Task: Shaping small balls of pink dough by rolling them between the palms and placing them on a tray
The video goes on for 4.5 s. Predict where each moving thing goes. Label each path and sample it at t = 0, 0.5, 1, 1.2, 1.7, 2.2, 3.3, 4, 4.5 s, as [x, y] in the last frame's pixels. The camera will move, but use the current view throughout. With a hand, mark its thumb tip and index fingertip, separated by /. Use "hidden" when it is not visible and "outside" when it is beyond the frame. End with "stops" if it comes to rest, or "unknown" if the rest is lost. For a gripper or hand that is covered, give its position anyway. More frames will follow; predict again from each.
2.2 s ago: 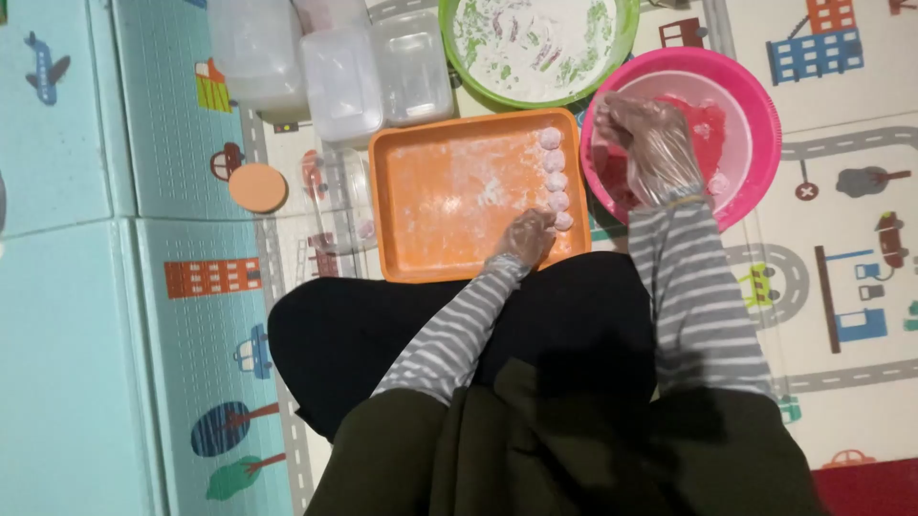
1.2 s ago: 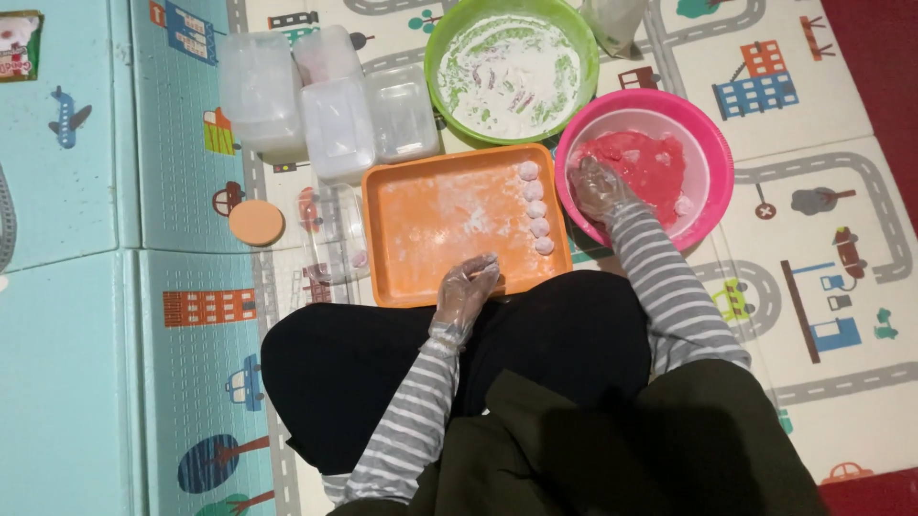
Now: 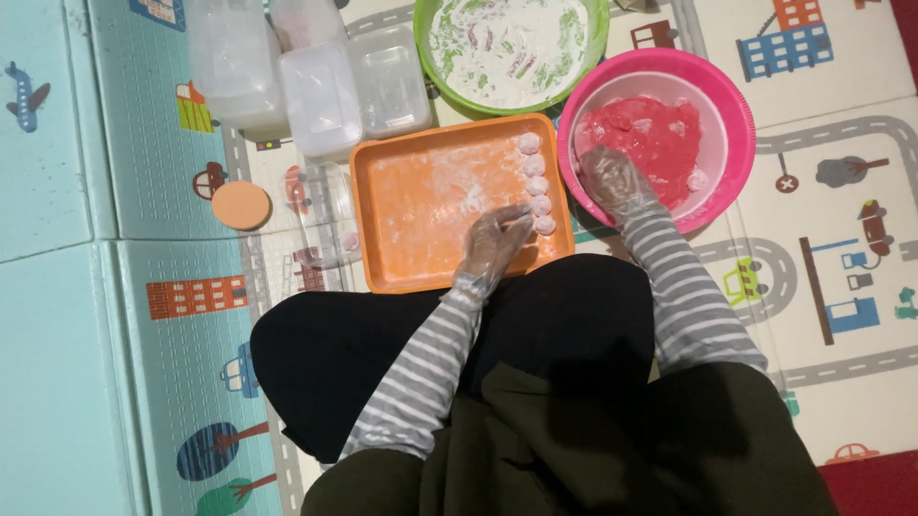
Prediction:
small piece of pink dough: hidden hidden hidden hidden hidden hidden [608, 162] [577, 155] [587, 158]
left hand: [536, 221]/[529, 204] [609, 171]/[610, 151] [601, 162]/[599, 162] [600, 169]/[600, 165] [605, 167]/[605, 158] [601, 164]/[597, 159] [633, 164]/[620, 150] [598, 154]/[591, 149] [607, 158]/[600, 164]
right hand: [583, 161]/[589, 164] [613, 166]/[606, 158] [612, 166]/[617, 160] [614, 168]/[618, 161] [606, 174]/[616, 165] [666, 160]/[663, 152] [629, 171]/[635, 162] [629, 168]/[636, 154] [620, 166]/[620, 146]

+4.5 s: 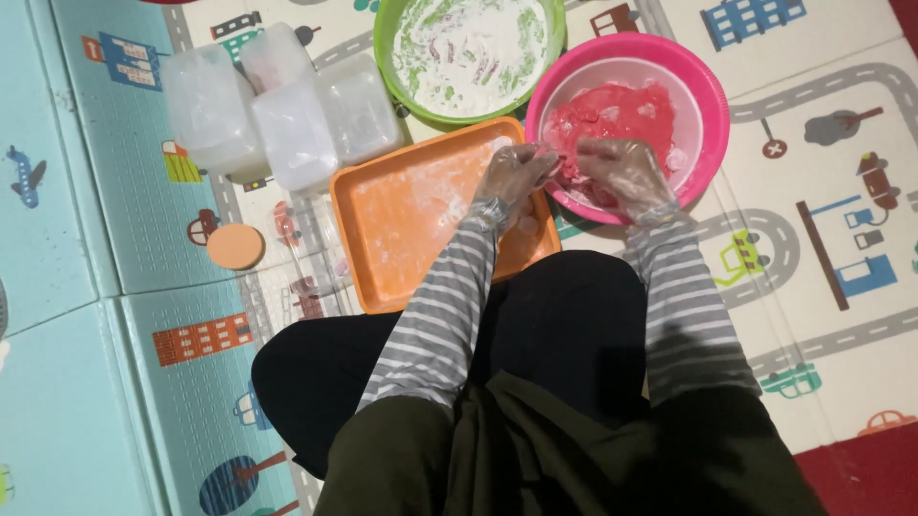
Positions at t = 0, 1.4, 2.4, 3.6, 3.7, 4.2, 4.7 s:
small piece of pink dough: [545, 153] [443, 217] [405, 245] stops
left hand: [563, 151]/[559, 157] [444, 224]/[437, 206] [394, 253]/[395, 240] [389, 240]/[400, 238] [402, 245]/[403, 234] [414, 255]/[409, 235] [393, 250]/[394, 235]
right hand: [580, 157]/[578, 136] [416, 240]/[426, 206] [403, 254]/[411, 231] [410, 246]/[395, 219] [403, 258]/[390, 229] [390, 264]/[390, 236] [415, 243]/[415, 224]

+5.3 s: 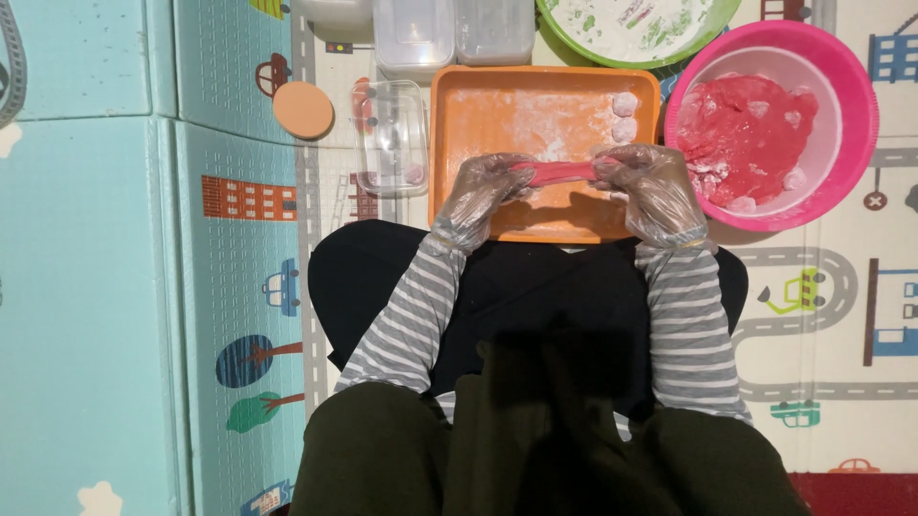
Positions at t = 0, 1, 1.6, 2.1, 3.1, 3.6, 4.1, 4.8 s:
left hand: [532, 173]/[531, 156] [553, 175]/[546, 156] [548, 175]/[540, 158] [543, 167]/[538, 160] [555, 169]/[548, 163] [551, 177]/[541, 164] [541, 178]/[535, 163] [531, 171]/[526, 158]
right hand: [597, 166]/[598, 149] [566, 177]/[564, 144] [560, 176]/[570, 153] [595, 165]/[601, 145] [558, 179]/[547, 152] [548, 183]/[558, 149] [569, 173]/[582, 149] [597, 166]/[606, 141]

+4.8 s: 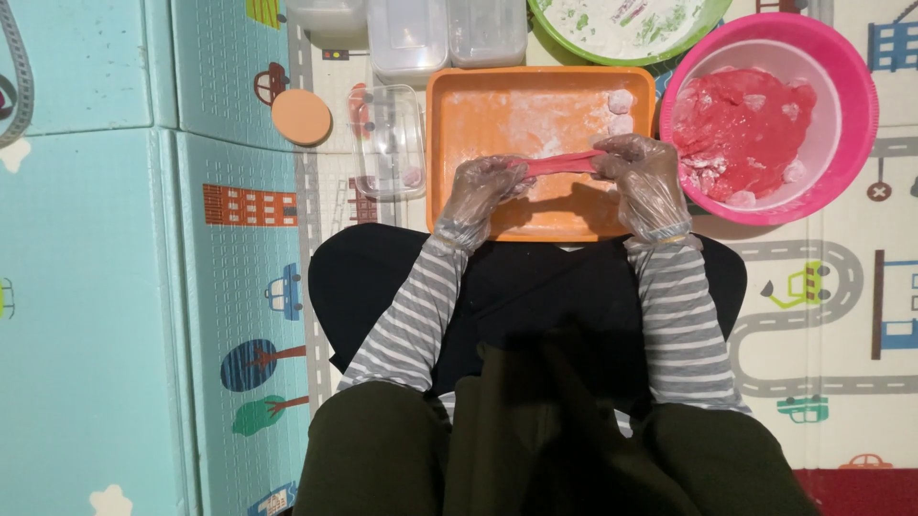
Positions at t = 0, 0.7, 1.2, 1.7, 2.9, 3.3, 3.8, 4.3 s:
small piece of pink dough: [559, 163] [533, 158] [540, 168] [550, 169] [558, 163] [549, 162] [551, 167] [554, 168]
left hand: [524, 170]/[520, 157] [525, 153]/[531, 156] [545, 169]/[542, 161] [534, 168]/[528, 159] [532, 164]/[525, 156] [549, 170]/[539, 154] stops
right hand: [590, 163]/[599, 138] [546, 183]/[536, 146] [536, 183]/[547, 151] [569, 173]/[575, 147] [589, 164]/[586, 143] [576, 179]/[555, 144] [552, 177]/[558, 143] [562, 166]/[574, 145]

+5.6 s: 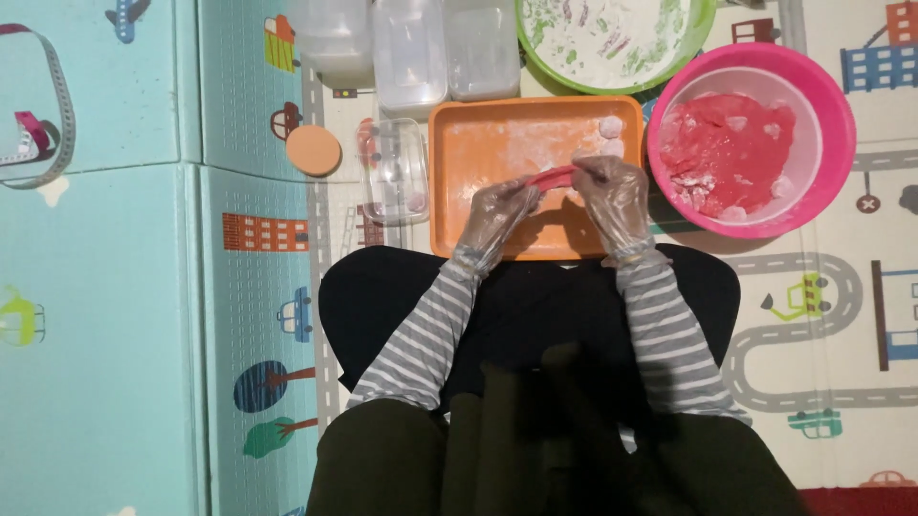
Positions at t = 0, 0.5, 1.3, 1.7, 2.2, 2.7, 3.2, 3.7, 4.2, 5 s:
small piece of pink dough: [554, 178] [529, 171] [543, 183] [548, 180] [549, 177] [549, 166] [537, 168] [539, 179] [549, 176] [555, 174]
left hand: [538, 187]/[529, 177] [548, 184]/[532, 169] [548, 182]/[539, 175] [532, 174]/[523, 169] [522, 170]/[512, 165] [514, 166]/[504, 163] [546, 177]/[536, 164] [541, 185]/[528, 172] [527, 177]/[513, 174] [527, 181]/[517, 175]
right hand: [572, 170]/[574, 155] [541, 201]/[530, 156] [530, 194]/[537, 169] [563, 183]/[564, 152] [576, 168]/[583, 147] [580, 153]/[589, 141] [546, 182]/[534, 153] [535, 192]/[544, 157] [568, 171]/[575, 155] [583, 170]/[584, 153]

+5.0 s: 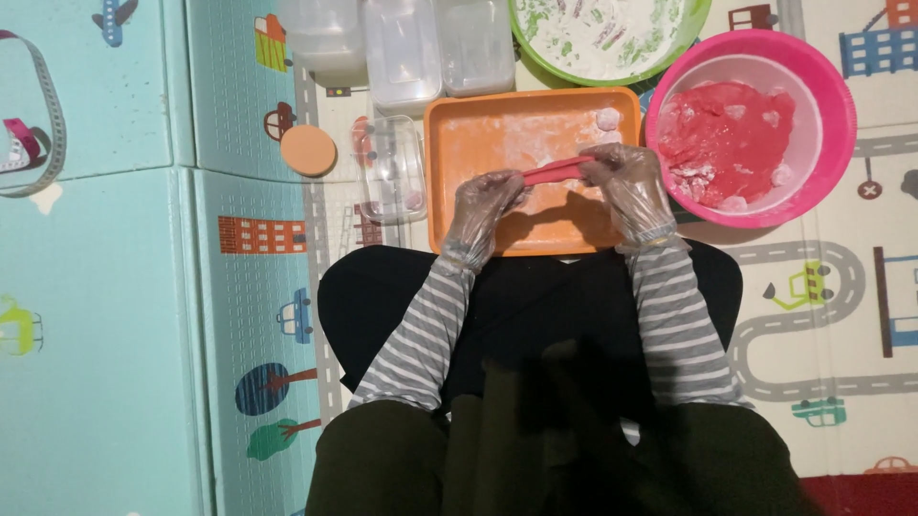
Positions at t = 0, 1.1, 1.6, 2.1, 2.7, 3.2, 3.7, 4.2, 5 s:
small piece of pink dough: [552, 171] [540, 183] [545, 179] [553, 175] [545, 176] [534, 184] [540, 185] stops
left hand: [524, 179]/[514, 173] [540, 188]/[529, 175] [526, 179]/[515, 172] [522, 179]/[510, 174] [532, 181]/[534, 180] [532, 182]/[523, 171] [535, 184]/[522, 174] [528, 182]/[516, 175] [531, 182]/[533, 187]
right hand: [580, 167]/[581, 149] [537, 190]/[534, 165] [562, 177]/[567, 154] [584, 165]/[590, 148] [559, 178]/[553, 162] [555, 185]/[557, 150] [542, 186]/[549, 167] [576, 170]/[584, 150] [568, 174]/[560, 164]

